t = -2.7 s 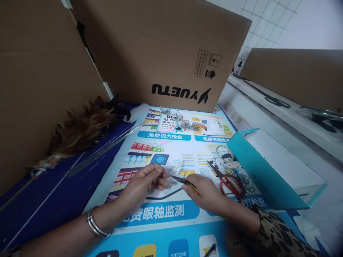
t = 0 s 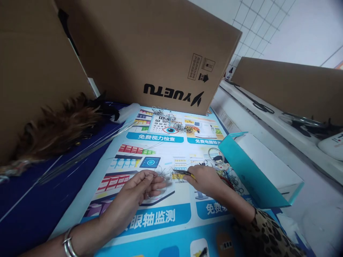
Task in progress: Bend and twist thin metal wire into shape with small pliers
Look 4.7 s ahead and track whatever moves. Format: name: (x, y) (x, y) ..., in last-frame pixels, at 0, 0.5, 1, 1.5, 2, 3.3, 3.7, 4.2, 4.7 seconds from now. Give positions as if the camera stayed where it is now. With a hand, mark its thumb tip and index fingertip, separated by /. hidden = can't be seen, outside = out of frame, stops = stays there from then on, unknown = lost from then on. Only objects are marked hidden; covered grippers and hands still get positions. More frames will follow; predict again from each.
yellow-handled needle-nose pliers: (187, 173) (185, 174) (187, 172) (189, 170) (189, 170) (182, 178) stops
left hand: (157, 173)/(159, 176) (157, 174)/(158, 176) (156, 174)/(158, 178) (158, 174)/(158, 178) (158, 175)/(159, 178) (156, 175)/(161, 180) (156, 176)/(160, 179) (156, 176)/(162, 180) (157, 178)/(163, 183)
right hand: (186, 176)/(191, 175) (184, 177)/(188, 178) (186, 175)/(191, 174) (189, 173)/(193, 171) (188, 174)/(192, 173) (181, 184)/(180, 178) (181, 187)/(181, 181) (182, 186)/(180, 180) (182, 183)/(180, 179)

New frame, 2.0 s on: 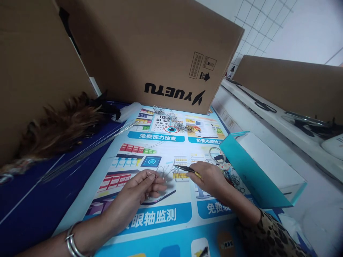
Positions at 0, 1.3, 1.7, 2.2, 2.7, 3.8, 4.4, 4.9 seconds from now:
yellow-handled needle-nose pliers: (190, 170) (183, 178) (183, 180) (184, 179) (184, 177) (183, 177) (182, 174) (176, 184)
thin bent wire piece: (167, 174) (164, 175) (164, 175) (165, 175) (165, 175) (162, 176) (161, 177) (160, 176)
right hand: (189, 173)/(192, 172) (182, 184)/(181, 178) (182, 186)/(182, 180) (183, 185)/(181, 179) (182, 183)/(181, 179) (182, 182)/(180, 177) (180, 181)/(181, 175) (175, 190)/(175, 182)

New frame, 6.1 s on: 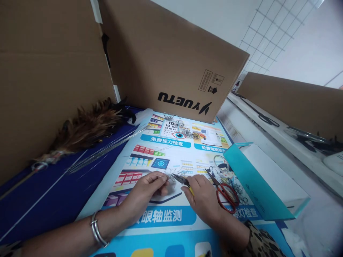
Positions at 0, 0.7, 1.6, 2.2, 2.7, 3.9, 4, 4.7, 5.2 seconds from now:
left hand: (168, 176)/(169, 182) (166, 174)/(168, 179) (169, 177)/(170, 184) (171, 179)/(171, 188) (169, 178)/(169, 186) (170, 178)/(170, 184) (170, 179)/(170, 184) (170, 180)/(171, 188) (172, 182)/(170, 190)

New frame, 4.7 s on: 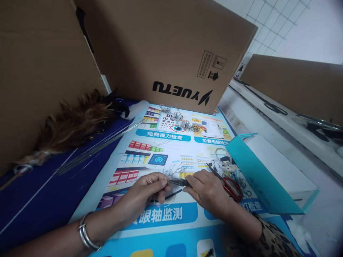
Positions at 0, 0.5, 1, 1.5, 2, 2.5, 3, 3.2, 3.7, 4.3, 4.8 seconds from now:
yellow-handled needle-nose pliers: (184, 183) (186, 183) (185, 183) (185, 184) (192, 179) (191, 181) (192, 182) (192, 182) (191, 178) (191, 181) (183, 184)
right hand: (185, 190)/(186, 180) (185, 190)/(186, 180) (185, 191)/(185, 180) (187, 190)/(188, 178) (193, 185)/(194, 176) (194, 187)/(193, 177) (193, 187)/(194, 180) (193, 188)/(193, 180) (190, 185)/(189, 176) (190, 188)/(190, 178) (184, 191)/(186, 179)

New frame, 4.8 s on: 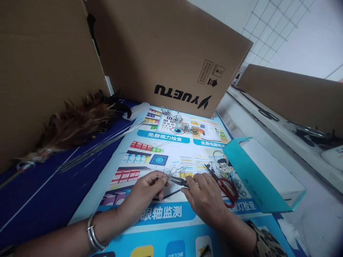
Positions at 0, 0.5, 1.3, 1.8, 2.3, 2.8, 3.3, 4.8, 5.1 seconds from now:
yellow-handled needle-nose pliers: (184, 183) (184, 185) (182, 188) (184, 190) (185, 188) (185, 189) (185, 189) (184, 191) (184, 193)
left hand: (168, 177)/(169, 181) (168, 178)/(170, 180) (169, 182)/(171, 184) (170, 181)/(171, 185) (170, 180)/(169, 188) (171, 182)/(171, 186) (171, 183)/(170, 188) (172, 185)/(170, 191) (172, 184)/(170, 191)
right hand: (185, 189)/(186, 178) (184, 191)/(187, 181) (183, 193)/(186, 191) (184, 196)/(188, 191) (188, 195)/(189, 185) (187, 194)/(190, 186) (187, 195)/(189, 186) (186, 197)/(192, 195) (187, 197)/(192, 195)

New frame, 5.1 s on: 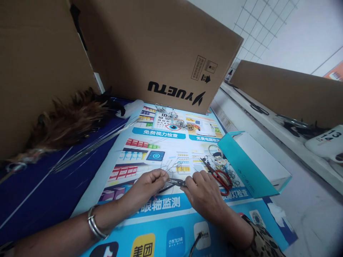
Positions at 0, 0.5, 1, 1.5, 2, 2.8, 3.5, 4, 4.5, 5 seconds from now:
yellow-handled needle-nose pliers: (182, 183) (182, 184) (182, 184) (183, 186) (182, 186) (182, 185) (182, 186) (189, 180) (191, 178) (190, 182)
right hand: (184, 187)/(189, 185) (184, 189)/(188, 187) (183, 189)/(188, 188) (181, 190)/(187, 195) (181, 190)/(186, 188) (181, 191)/(185, 188) (180, 191)/(185, 189) (188, 185)/(192, 184) (190, 183)/(194, 181) (189, 186)/(193, 184)

